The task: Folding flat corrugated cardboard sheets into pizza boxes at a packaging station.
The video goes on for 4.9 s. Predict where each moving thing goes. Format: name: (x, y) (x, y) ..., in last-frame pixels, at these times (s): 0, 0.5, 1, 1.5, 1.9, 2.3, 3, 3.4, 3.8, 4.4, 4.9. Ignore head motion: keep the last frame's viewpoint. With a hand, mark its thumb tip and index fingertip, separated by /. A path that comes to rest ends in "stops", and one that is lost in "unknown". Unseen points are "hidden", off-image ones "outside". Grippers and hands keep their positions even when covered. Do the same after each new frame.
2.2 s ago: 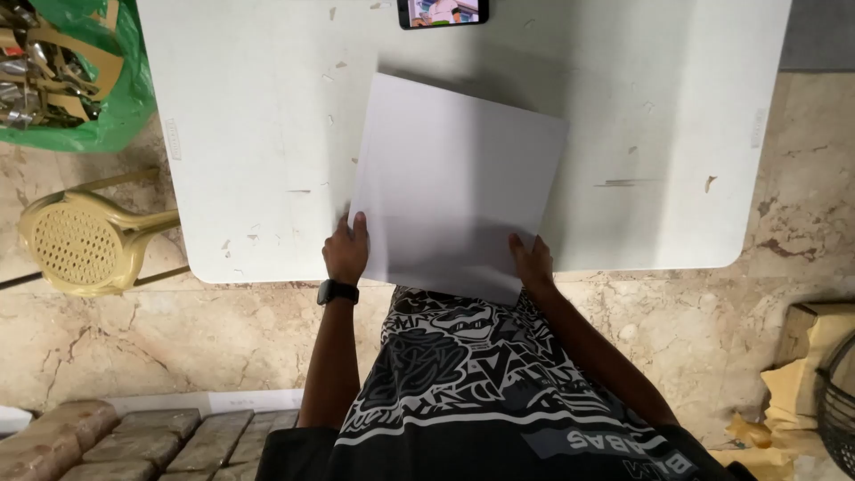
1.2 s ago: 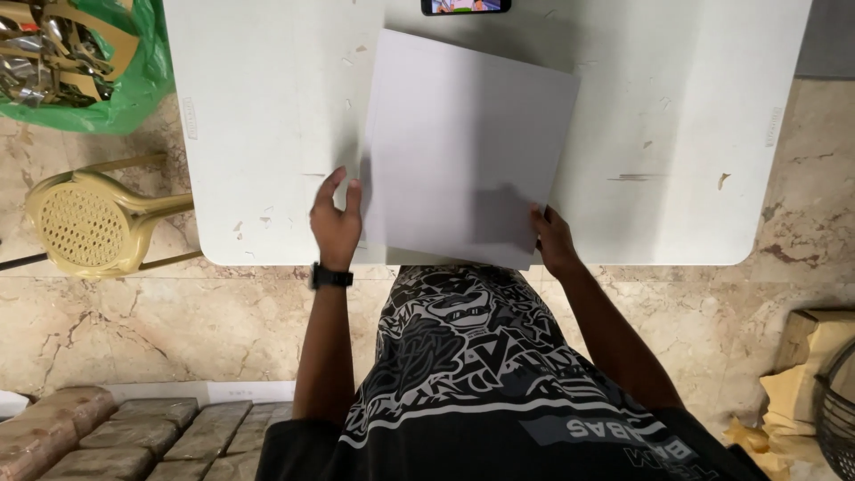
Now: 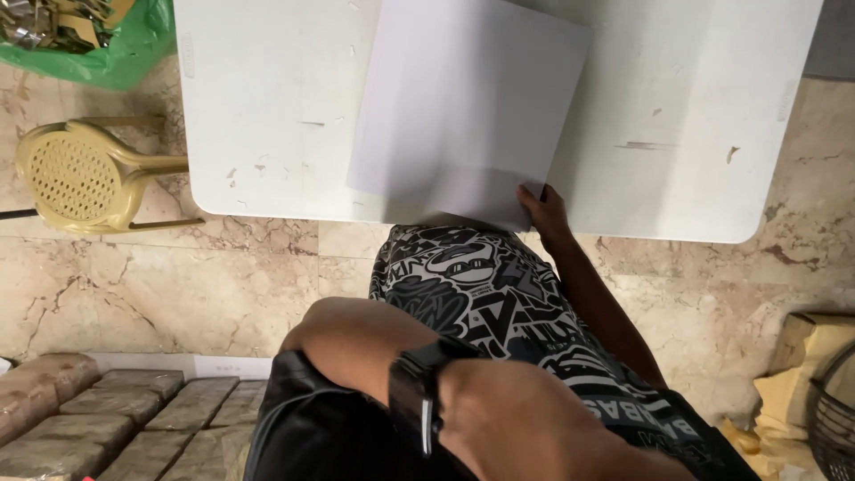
stack of white cardboard sheets: (465, 112) (457, 103) (456, 81) (459, 70) (472, 78) (472, 81) (489, 88) (489, 95) (490, 88) (502, 56) (504, 78)
left hand: (589, 349)/(605, 347) (565, 400)/(595, 410) (373, 155)/(341, 139) (368, 151)/(345, 148) (377, 165)/(355, 163) (377, 165)/(354, 162) (406, 232)/(382, 191) (389, 231)/(380, 205) (391, 228)/(382, 207) (433, 219)/(400, 183) (419, 193)/(397, 182)
right hand: (511, 185)/(529, 185) (514, 183)/(530, 184) (507, 176)/(537, 191) (499, 183)/(524, 199) (509, 186)/(528, 199) (510, 187)/(528, 199) (539, 191)/(565, 179) (535, 234)/(569, 185) (538, 234)/(567, 187) (548, 220)/(582, 172) (559, 188)/(572, 182)

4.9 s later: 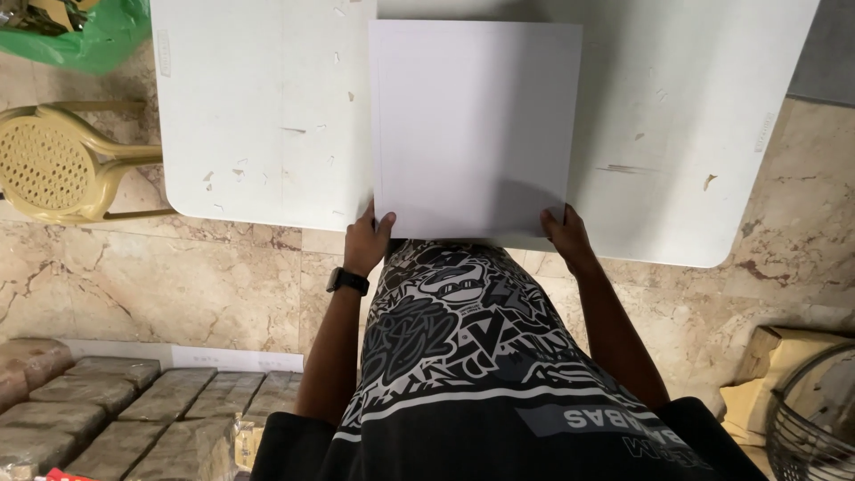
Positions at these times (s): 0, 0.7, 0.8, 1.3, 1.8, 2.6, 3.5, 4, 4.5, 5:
stack of white cardboard sheets: (474, 134) (495, 140) (495, 142) (494, 134) (490, 115) (492, 141) (495, 135) stops
left hand: (398, 212)/(378, 197) (436, 235)/(421, 224) (437, 236)/(418, 224) (434, 234)/(401, 201) (432, 227)/(406, 187) (513, 410)/(508, 406) outside (382, 322)/(381, 322) (404, 236)/(385, 220) (427, 232)/(412, 223)
right hand: (539, 210)/(553, 203) (572, 195)/(591, 186) (572, 195)/(589, 189) (575, 198)/(587, 192) (575, 193)/(586, 188) (579, 198)/(589, 192) (577, 197)/(584, 188) (606, 214)/(620, 205) (583, 206)/(609, 198) (564, 195)/(589, 189)

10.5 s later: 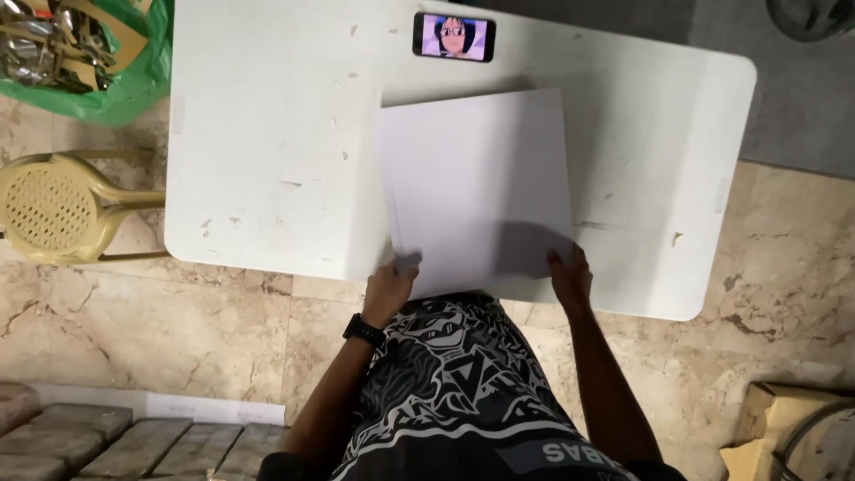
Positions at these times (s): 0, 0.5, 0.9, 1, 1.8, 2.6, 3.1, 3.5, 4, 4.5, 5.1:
left hand: (425, 270)/(409, 266) (403, 269)/(395, 265) (409, 264)/(404, 260) (408, 266)/(402, 259) (417, 273)/(397, 262) (421, 266)/(404, 260) (419, 265)/(416, 263) (419, 257)/(409, 262) (407, 252)/(397, 252) (410, 259)/(391, 250) (413, 243)/(408, 246)
right hand: (550, 249)/(571, 243) (548, 251)/(571, 247) (548, 252)/(570, 247) (547, 252)/(569, 246) (552, 250)/(572, 242) (552, 251)/(572, 243) (558, 251)/(576, 243) (494, 246)/(496, 241) (521, 243)/(525, 234) (544, 244)/(572, 224) (546, 242)/(570, 224)

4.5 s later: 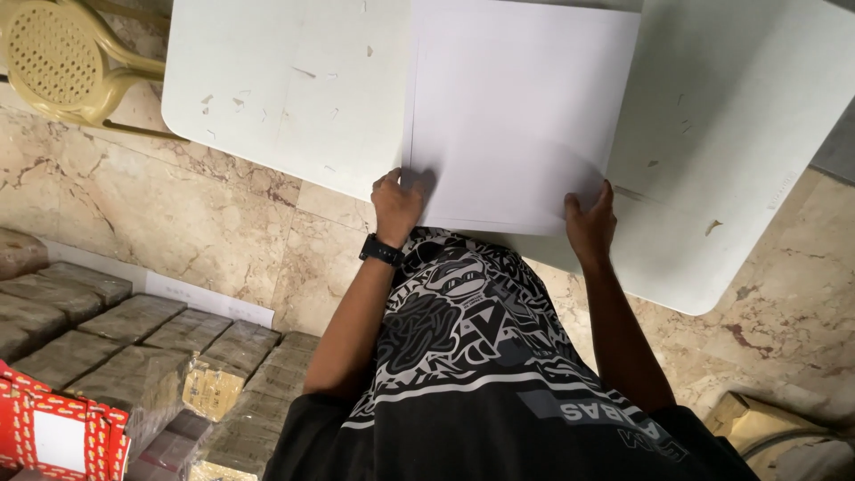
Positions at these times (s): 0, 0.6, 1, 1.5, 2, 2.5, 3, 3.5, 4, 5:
stack of white cardboard sheets: (516, 120) (511, 123) (522, 132) (533, 119) (526, 123) (502, 142) (500, 141) (501, 130) (502, 135) (480, 128)
left hand: (419, 184)/(401, 171) (425, 165)/(419, 168) (432, 163)/(434, 162) (415, 190)/(410, 188) (413, 195)/(406, 197) (416, 193)/(396, 204) (414, 186)/(397, 194) (408, 198)/(396, 197) (409, 195)/(394, 205) (402, 218)/(397, 220)
right hand: (567, 198)/(604, 183) (570, 195)/(602, 182) (585, 172)/(604, 169) (595, 206)/(616, 201) (593, 203)/(613, 196) (583, 192)/(611, 173) (399, 212)/(423, 224) (409, 207)/(418, 212) (406, 207)/(418, 214) (383, 220)/(410, 233)

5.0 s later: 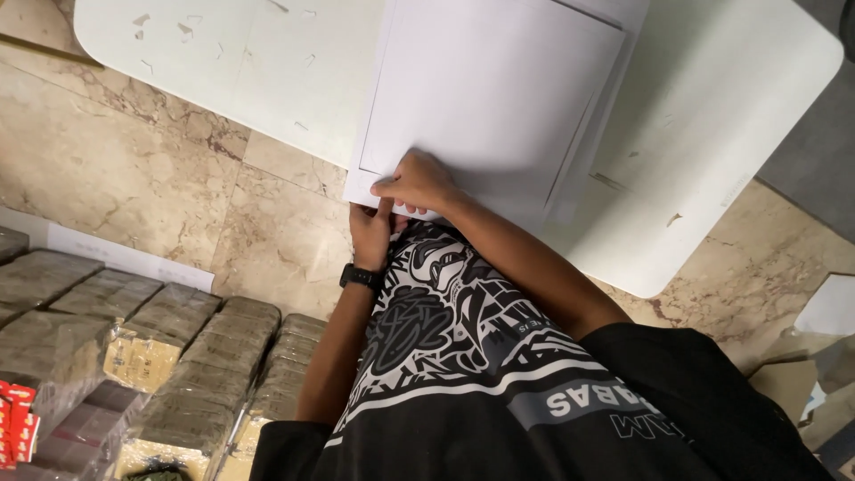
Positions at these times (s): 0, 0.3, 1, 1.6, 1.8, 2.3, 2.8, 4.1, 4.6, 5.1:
stack of white cardboard sheets: (484, 96) (485, 102) (482, 112) (484, 105) (482, 108) (465, 108) (468, 108) (446, 97) (448, 91) (436, 91)
left hand: (389, 188)/(380, 189) (389, 190)/(381, 192) (393, 203)/(387, 215) (367, 192)/(354, 183) (370, 188)/(357, 182) (351, 176)/(336, 149) (346, 175)/(334, 150) (473, 220)/(508, 142) (455, 237)/(503, 165) (455, 218)/(511, 168)
right hand: (371, 189)/(398, 205) (372, 194)/(395, 203) (372, 192)/(393, 200) (377, 183)/(396, 194) (391, 188)/(392, 192) (514, 235)/(513, 256) (509, 232)/(513, 237) (471, 242)/(449, 242) (470, 241)/(450, 255) (466, 223)/(450, 248)

